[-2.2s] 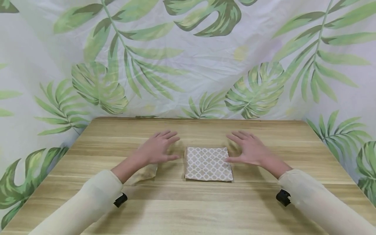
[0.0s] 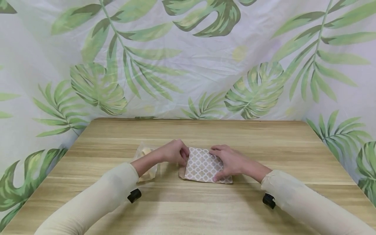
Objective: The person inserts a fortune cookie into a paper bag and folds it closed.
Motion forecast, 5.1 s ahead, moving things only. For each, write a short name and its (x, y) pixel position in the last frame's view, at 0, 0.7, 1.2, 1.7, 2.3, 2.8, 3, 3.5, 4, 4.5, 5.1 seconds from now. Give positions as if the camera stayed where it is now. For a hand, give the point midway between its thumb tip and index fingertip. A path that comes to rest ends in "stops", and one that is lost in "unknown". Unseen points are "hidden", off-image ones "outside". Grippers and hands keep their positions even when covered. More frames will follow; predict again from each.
left hand: (179, 161) (181, 158) (181, 157) (182, 154) (181, 153) (178, 151) (177, 151) (173, 149) (177, 159) (175, 165) (173, 163)

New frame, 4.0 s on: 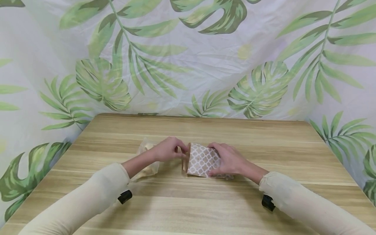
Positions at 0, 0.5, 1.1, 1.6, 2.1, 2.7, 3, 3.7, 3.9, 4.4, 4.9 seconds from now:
left hand: (180, 155) (178, 162) (176, 160) (173, 156) (154, 144) (143, 144) (143, 143) (149, 146) (148, 147) (147, 144) (151, 142)

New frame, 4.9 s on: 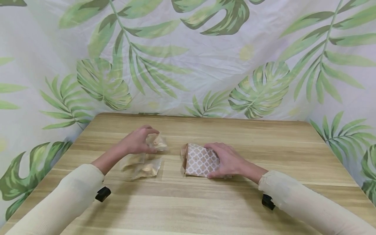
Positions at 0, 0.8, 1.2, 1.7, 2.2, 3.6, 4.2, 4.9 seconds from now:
fortune cookie in clear wrapper: (157, 143) (172, 145) (177, 149) (179, 154) (180, 156) (185, 156) stops
left hand: (152, 141) (167, 145) (172, 148) (172, 153) (173, 155) (178, 154) (175, 151) (180, 156)

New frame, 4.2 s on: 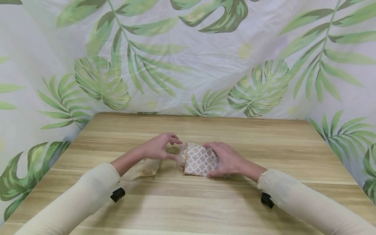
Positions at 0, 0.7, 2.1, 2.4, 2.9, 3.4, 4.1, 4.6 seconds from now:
fortune cookie in clear wrapper: hidden (131, 160) (131, 160) (131, 160) (130, 159) (135, 154) (136, 150) (136, 149)
left hand: (174, 150) (179, 155) (147, 148) (141, 152) (138, 155) (138, 152) (132, 148) (130, 148)

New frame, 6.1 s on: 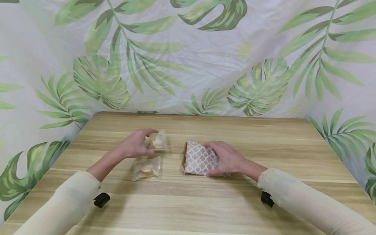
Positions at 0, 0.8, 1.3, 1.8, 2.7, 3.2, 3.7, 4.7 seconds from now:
fortune cookie in clear wrapper: (157, 142) (168, 144) (176, 147) (176, 149) (178, 155) (178, 156) (180, 156) (183, 155)
left hand: (150, 141) (159, 143) (166, 145) (166, 147) (169, 153) (168, 154) (173, 154) (173, 149)

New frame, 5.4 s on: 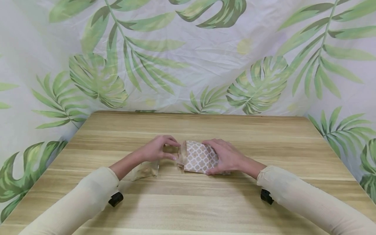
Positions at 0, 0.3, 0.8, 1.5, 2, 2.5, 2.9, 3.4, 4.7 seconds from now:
fortune cookie in clear wrapper: (145, 169) (145, 169) (145, 169) (145, 169) (145, 169) (145, 169) (145, 169) (144, 169) (153, 155)
left hand: (173, 152) (173, 153) (173, 154) (179, 154) (180, 154) (174, 153) (162, 154) (152, 160) (151, 151)

